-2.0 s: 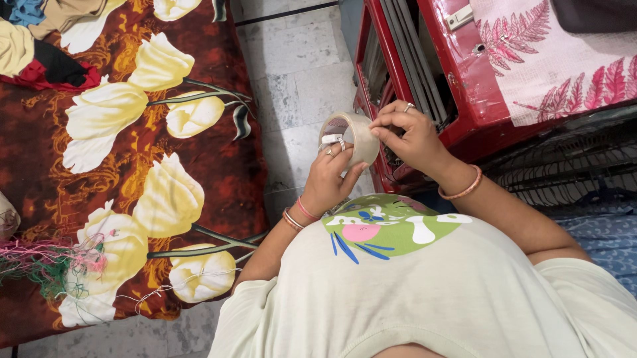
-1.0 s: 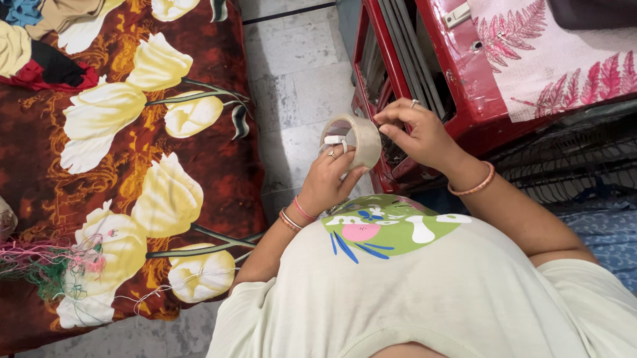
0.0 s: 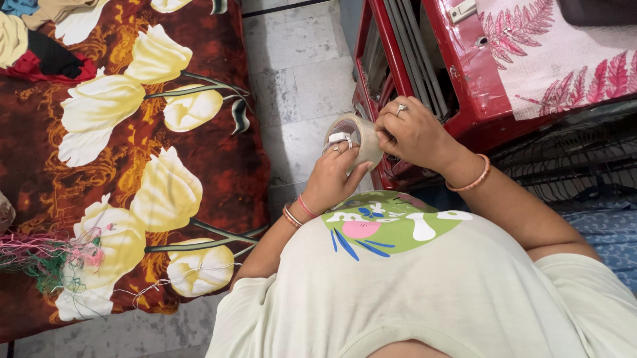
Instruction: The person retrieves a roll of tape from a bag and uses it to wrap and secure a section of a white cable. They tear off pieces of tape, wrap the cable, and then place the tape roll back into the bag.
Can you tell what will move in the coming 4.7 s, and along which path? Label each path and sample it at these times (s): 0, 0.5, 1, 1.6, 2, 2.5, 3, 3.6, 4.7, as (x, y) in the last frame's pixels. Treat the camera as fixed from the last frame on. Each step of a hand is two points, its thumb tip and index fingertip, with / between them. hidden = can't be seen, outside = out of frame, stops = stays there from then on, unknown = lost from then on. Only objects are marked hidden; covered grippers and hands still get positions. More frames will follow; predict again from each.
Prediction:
left hand: (369, 166)/(361, 152) (369, 164)/(361, 150) (373, 161)/(366, 150) (369, 157)/(364, 147) (368, 159)/(361, 147) (370, 158)/(364, 147) (370, 158)/(363, 149) (372, 158)/(364, 146) (362, 148)/(361, 137)
right hand: (379, 134)/(382, 127) (379, 130)/(374, 119) (379, 124)/(382, 123) (391, 116)/(383, 101) (382, 125)/(377, 120) (386, 119)/(382, 116) (377, 125)/(378, 123) (382, 124)/(378, 104) (385, 125)/(378, 104)

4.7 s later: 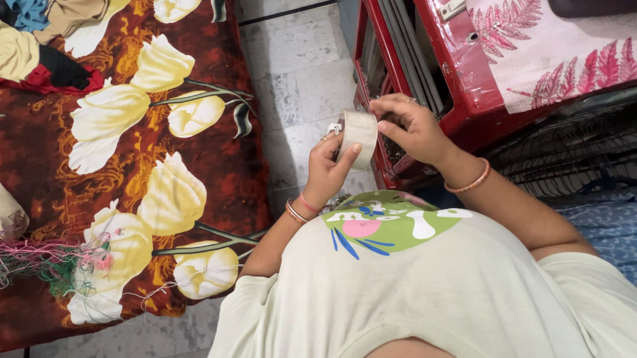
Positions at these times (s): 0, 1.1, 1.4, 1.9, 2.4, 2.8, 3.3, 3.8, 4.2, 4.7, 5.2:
clear tape roll: (356, 137) (352, 132) (358, 137) (363, 135) (348, 142) (347, 149) (354, 142) (347, 139) (362, 154) (353, 151) (346, 149)
white cable with plug: (334, 128) (331, 125) (338, 128) (345, 137) (340, 135) (336, 132) (330, 129) (329, 128) (328, 132) (328, 138) hidden
clear tape strip: hidden hidden hidden hidden (380, 124) (386, 119) (390, 111) (391, 116) (406, 115) (416, 109) (413, 112)
left hand: (358, 146)/(358, 136) (357, 142)/(352, 137) (368, 155)/(361, 138) (365, 158)/(356, 151) (349, 138)/(338, 119) (352, 152)/(346, 128) (360, 159)/(350, 127) (362, 153)/(351, 124) (364, 172)/(356, 134) (362, 162)/(354, 130) (359, 155)/(348, 129)
right hand: (381, 123)/(374, 102) (382, 130)/(374, 110) (372, 132)/(370, 121) (379, 122)/(380, 119) (398, 114)/(394, 114) (419, 98)/(416, 98) (425, 91)/(419, 92) (434, 95)/(426, 96) (456, 75)/(447, 80) (478, 71)/(469, 79) (487, 69)/(479, 80)

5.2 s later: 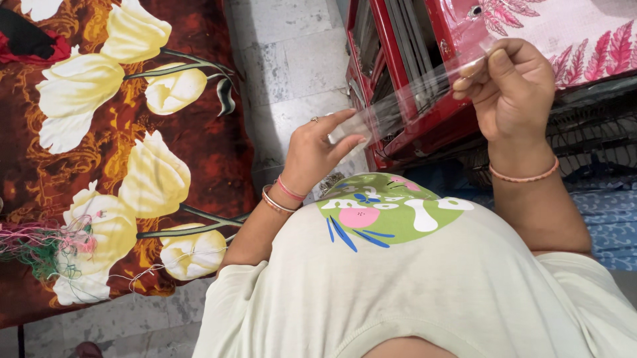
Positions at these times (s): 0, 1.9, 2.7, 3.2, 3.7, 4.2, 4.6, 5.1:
clear tape roll: (349, 133) (365, 123) outside outside outside hidden hidden hidden
white cable with plug: hidden hidden (391, 72) (440, 22) outside (497, 63) (486, 82) (430, 79)
clear tape strip: (420, 95) hidden hidden (619, 195) (607, 157) (523, 135) (516, 140) (438, 124)
left hand: (362, 140)/(352, 111) (331, 111)/(319, 113) outside outside outside (531, 134)/(540, 103) (515, 135)/(516, 128) (421, 85)/(428, 81)
right hand: (503, 50)/(494, 62) outside outside outside outside (557, 145)/(553, 112) (538, 143)/(534, 111) outside

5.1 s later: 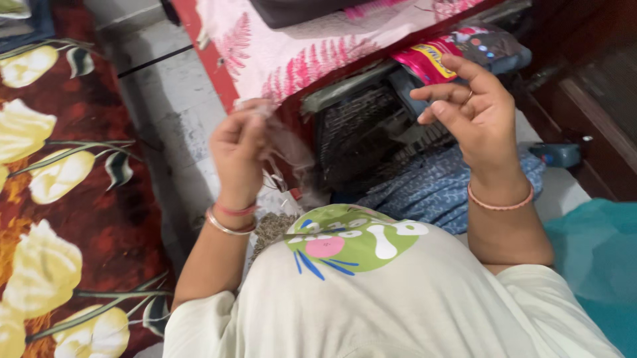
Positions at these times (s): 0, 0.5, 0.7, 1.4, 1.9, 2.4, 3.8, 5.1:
white cable with plug: (265, 114) (247, 144) (249, 150) (232, 168) (230, 173) (238, 175) (309, 153) (350, 158)
clear tape strip: (289, 147) (286, 147) (279, 148) (258, 167) (256, 166) (265, 168) (339, 175) (408, 186)
clear tape strip: (434, 107) (422, 122) (433, 120) (354, 144) (372, 152) stops
left hand: (259, 121)/(265, 116) (261, 145)/(253, 126) (266, 155)/(256, 133) (253, 172)/(241, 149) (252, 175)/(241, 150) (261, 176)/(251, 151) (321, 183)/(320, 177) (368, 192)/(368, 178)
right hand: (436, 105)/(442, 62) (427, 131)/(439, 73) (436, 131)/(452, 66) (351, 127)/(330, 102) (334, 123)/(319, 93) (274, 174)/(263, 154) (358, 178)/(342, 146) (440, 192)/(456, 184)

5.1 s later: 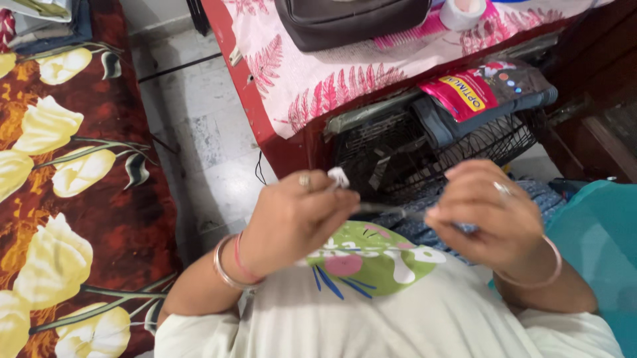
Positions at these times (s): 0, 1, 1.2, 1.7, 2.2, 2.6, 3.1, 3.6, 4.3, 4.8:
white cable with plug: (337, 179) (412, 311) (308, 204) (327, 213) hidden hidden hidden hidden (240, 183) (219, 191)
clear tape strip: (391, 210) hidden hidden (516, 241) (508, 246) (497, 240) (473, 242) (417, 212) (256, 143) (185, 179)
clear tape strip: hidden hidden hidden (374, 172) (388, 157) (396, 152) (404, 147) (380, 154) hidden hidden
left hand: (353, 213)/(353, 200) (357, 262)/(355, 251) (331, 241)/(328, 230) (362, 173)/(362, 170) (382, 155)/(374, 160) (388, 155)/(373, 155) (395, 156)/(374, 156) (367, 150)/(345, 155) (235, 195)/(230, 171) (215, 196)/(217, 183)
right hand: (422, 218)/(437, 212) (542, 349)/(557, 333) (541, 340)/(552, 320) (532, 252)/(537, 219) (537, 247)/(539, 215) (523, 242)/(527, 210) (483, 255)/(489, 224) (420, 222)/(426, 198) (251, 193)/(265, 129) (216, 209)/(186, 168)

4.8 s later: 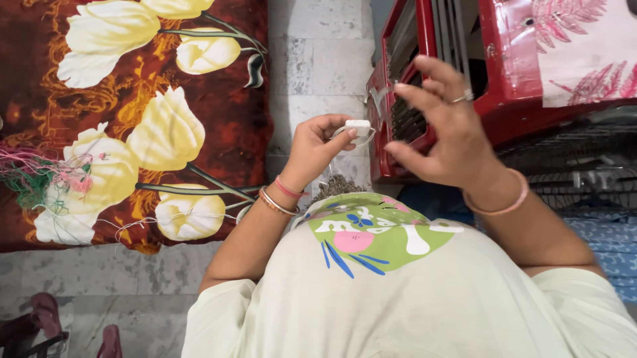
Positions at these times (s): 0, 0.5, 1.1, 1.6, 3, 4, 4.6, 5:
white cable with plug: (357, 128) (364, 130) (370, 139) (365, 137) (366, 130) (374, 125) stops
clear tape strip: (383, 102) (377, 138) (370, 114) (371, 112) (372, 94) (383, 109) (378, 109) (377, 105)
left hand: (354, 132)/(356, 119) (358, 131)/(366, 114) (362, 137)/(373, 126) (363, 141)/(364, 106) (369, 138)/(365, 115) (370, 138)/(375, 126) (368, 138)/(352, 120) (370, 139)/(351, 126)
right hand: (391, 146)/(401, 90) (393, 136)/(399, 123) (384, 117)/(387, 107) (381, 113)/(383, 102) (380, 143)/(383, 126) (381, 133)/(387, 119) (379, 131)/(380, 125) (376, 137)/(381, 124)

